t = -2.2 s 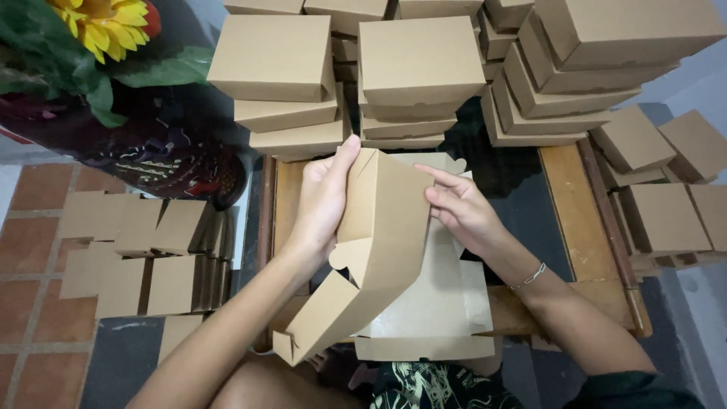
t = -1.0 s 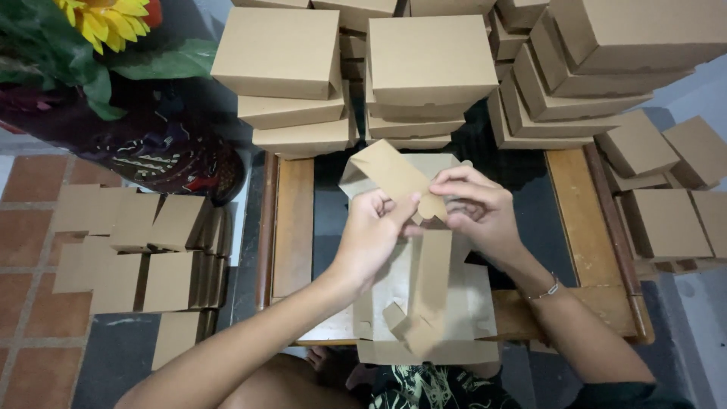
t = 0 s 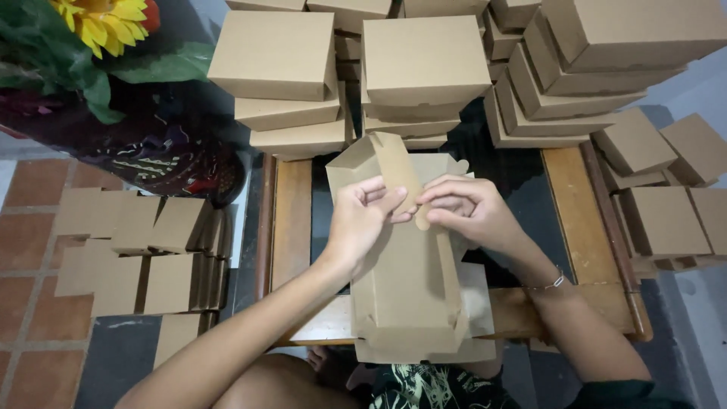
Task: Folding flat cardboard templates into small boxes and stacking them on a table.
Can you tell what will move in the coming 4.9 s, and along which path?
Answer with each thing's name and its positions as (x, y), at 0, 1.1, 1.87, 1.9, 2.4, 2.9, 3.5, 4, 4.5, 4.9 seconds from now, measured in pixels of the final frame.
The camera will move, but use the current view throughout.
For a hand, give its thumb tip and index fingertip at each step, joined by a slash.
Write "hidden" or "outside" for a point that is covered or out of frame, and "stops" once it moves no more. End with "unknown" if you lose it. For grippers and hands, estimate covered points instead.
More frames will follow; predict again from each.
brown cardboard box being folded: (403, 239) (416, 226) (418, 224) (418, 224) (413, 220) (402, 227) (389, 232) stops
left hand: (407, 189)/(409, 177) (429, 203)/(431, 215) (425, 205)/(426, 210) (425, 205)/(427, 208) (412, 188)/(419, 198) (408, 193)/(405, 211) (404, 197)/(411, 210) (395, 199)/(396, 211) (402, 203)/(403, 208) (407, 203)/(410, 202)
right hand: (427, 212)/(421, 198) (438, 206)/(455, 197) (445, 194)/(461, 193) (445, 194)/(461, 193) (455, 198)/(467, 170) (439, 212)/(444, 198) (428, 222)/(426, 213) (427, 217)/(426, 213) (436, 214)/(430, 216) (427, 214)/(425, 219)

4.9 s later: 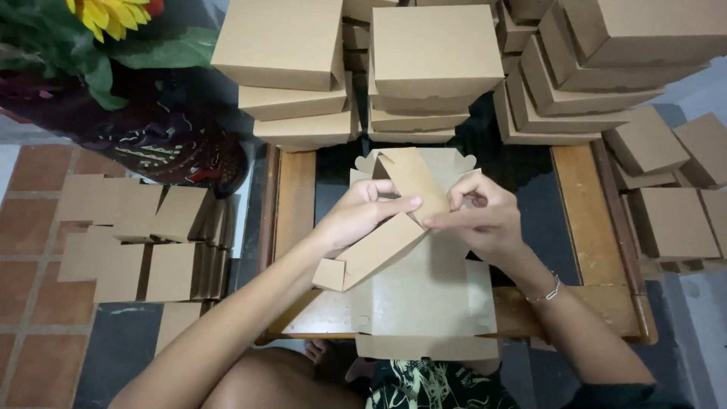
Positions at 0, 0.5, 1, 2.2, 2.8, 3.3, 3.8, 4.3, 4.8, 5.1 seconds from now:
brown cardboard box being folded: (395, 229) (395, 235) (420, 192) (408, 221) (369, 203) (372, 229) (368, 229) (369, 213) (371, 209) (381, 199)
left hand: (415, 201)/(419, 200) (438, 224)/(427, 218) (423, 245)/(430, 238) (453, 217)/(449, 235) (454, 213)/(455, 220) (358, 226)/(362, 229) (351, 246)/(355, 247) (342, 246)/(346, 248) (425, 221)/(427, 223) (429, 222)/(430, 222)
right hand: (436, 213)/(433, 218) (473, 200)/(448, 179) (506, 171)/(456, 164) (444, 213)/(444, 182) (468, 238)/(476, 214) (441, 234)/(431, 202) (438, 228)/(441, 191) (449, 238)/(454, 202) (441, 211)/(457, 204) (440, 204)/(452, 197)

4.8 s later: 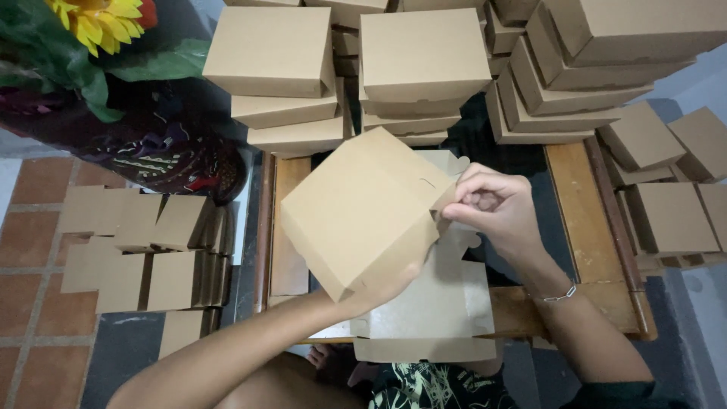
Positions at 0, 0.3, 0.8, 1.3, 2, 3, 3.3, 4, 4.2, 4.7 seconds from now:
brown cardboard box being folded: (366, 212) (375, 202) (379, 197) (385, 196) (405, 194) (395, 209) (393, 202) (388, 206) (381, 203) (405, 211)
left hand: (419, 223)/(421, 225) (423, 223)/(425, 223) (419, 212)/(428, 229) (412, 216)/(423, 226) (423, 209)/(429, 206) (416, 218)/(420, 196) (418, 202)/(421, 190) (417, 198)/(423, 187) (409, 192)/(414, 182) (433, 218)/(423, 245)
right hand: (435, 212)/(450, 205) (434, 206)/(445, 198) (440, 199)/(450, 192) (443, 202)/(453, 195) (465, 180)/(463, 164) (423, 202)/(430, 189) (435, 190)/(432, 181) (429, 191)/(431, 182) (430, 191)/(432, 187) (476, 220)/(454, 186)

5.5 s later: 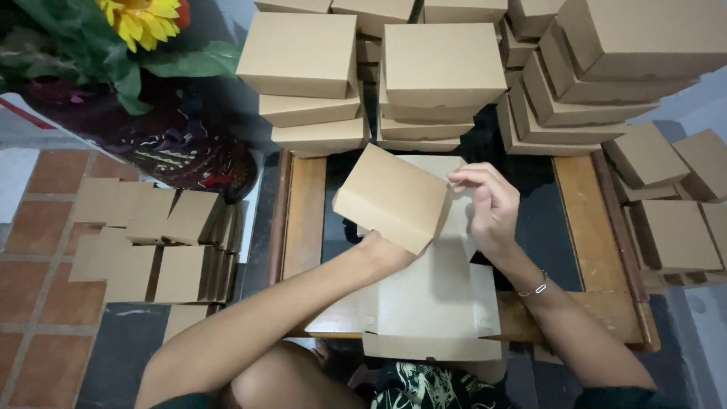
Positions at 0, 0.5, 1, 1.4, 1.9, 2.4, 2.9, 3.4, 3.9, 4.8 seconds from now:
brown cardboard box being folded: (392, 199) (390, 196) (402, 193) (390, 196) (384, 207) (387, 214) stops
left hand: (450, 233)/(432, 219) (451, 223)/(433, 201) (442, 199)/(429, 199) (433, 195)/(436, 199) (447, 211)/(438, 215) (437, 207)/(436, 209) (430, 206)/(429, 207) (436, 195)/(435, 199) (429, 202)/(429, 203) (427, 207)/(428, 193)
right hand: (485, 185)/(451, 176) (417, 244)/(427, 187) (451, 194)/(462, 181) (445, 210)/(453, 198) (443, 211)/(451, 198) (449, 202)/(453, 191) (444, 202)/(447, 191) (440, 205)/(443, 190) (442, 200)/(448, 191) (441, 202)/(444, 195)

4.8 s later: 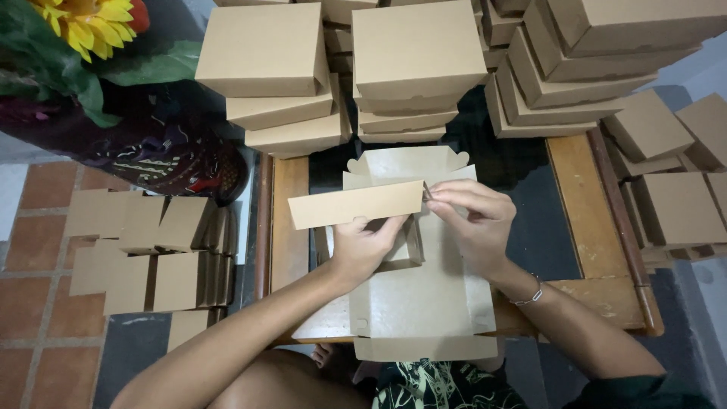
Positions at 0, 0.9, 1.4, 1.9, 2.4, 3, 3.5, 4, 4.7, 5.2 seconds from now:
brown cardboard box being folded: (366, 218) (376, 211) (374, 214) (401, 237) (423, 236) (428, 257) (438, 259) (436, 259) (437, 262) (410, 224)
left hand: (412, 207)/(411, 192) (432, 220)/(435, 209) (451, 263)/(443, 186) (377, 207)/(368, 161) (370, 177)/(342, 137) (400, 239)/(406, 162) (406, 215)/(419, 154) (404, 212)/(422, 158) (410, 221)/(425, 163) (387, 305)/(378, 147)
right hand: (426, 200)/(428, 194) (428, 203)/(437, 198) (438, 183)/(459, 157) (435, 174)/(430, 159) (428, 174)/(427, 163) (422, 190)/(419, 186) (433, 193)/(425, 188) (432, 189)/(425, 189) (430, 193)/(430, 191) (435, 211)/(440, 210)

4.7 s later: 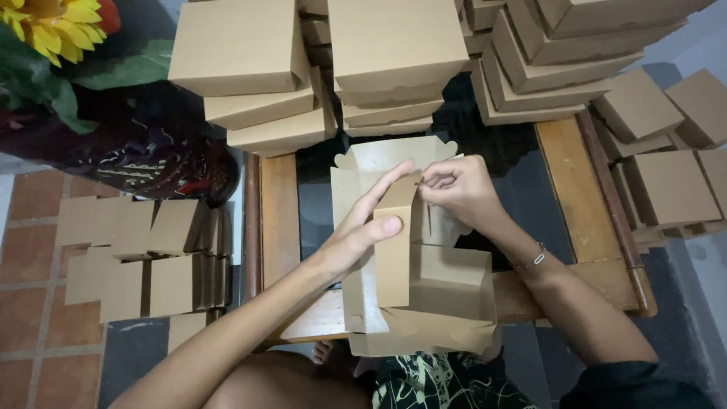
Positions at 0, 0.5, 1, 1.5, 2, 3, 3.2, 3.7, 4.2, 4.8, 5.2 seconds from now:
brown cardboard box being folded: (426, 259) (395, 222) (399, 209) (329, 238) (345, 233) (338, 217) (338, 215) (341, 206) (344, 198) stops
left hand: (393, 221)/(409, 158) (372, 310)/(354, 148) (323, 250)/(338, 162) (412, 285)/(372, 268) (407, 254)/(402, 258) (394, 186)/(411, 209) (390, 184)/(408, 208) (390, 189)/(404, 212) (392, 187)/(413, 195) (405, 191)/(408, 177) (403, 188)/(405, 175)
right hand: (417, 187)/(417, 186) (422, 207)/(428, 205) (429, 158)/(429, 154) (354, 199)/(344, 190) (412, 232)/(414, 227) (410, 206)/(412, 190) (418, 207)/(416, 202) (420, 214)/(415, 216) (409, 197)/(404, 185) (401, 182)/(398, 178) (400, 174)/(394, 174)

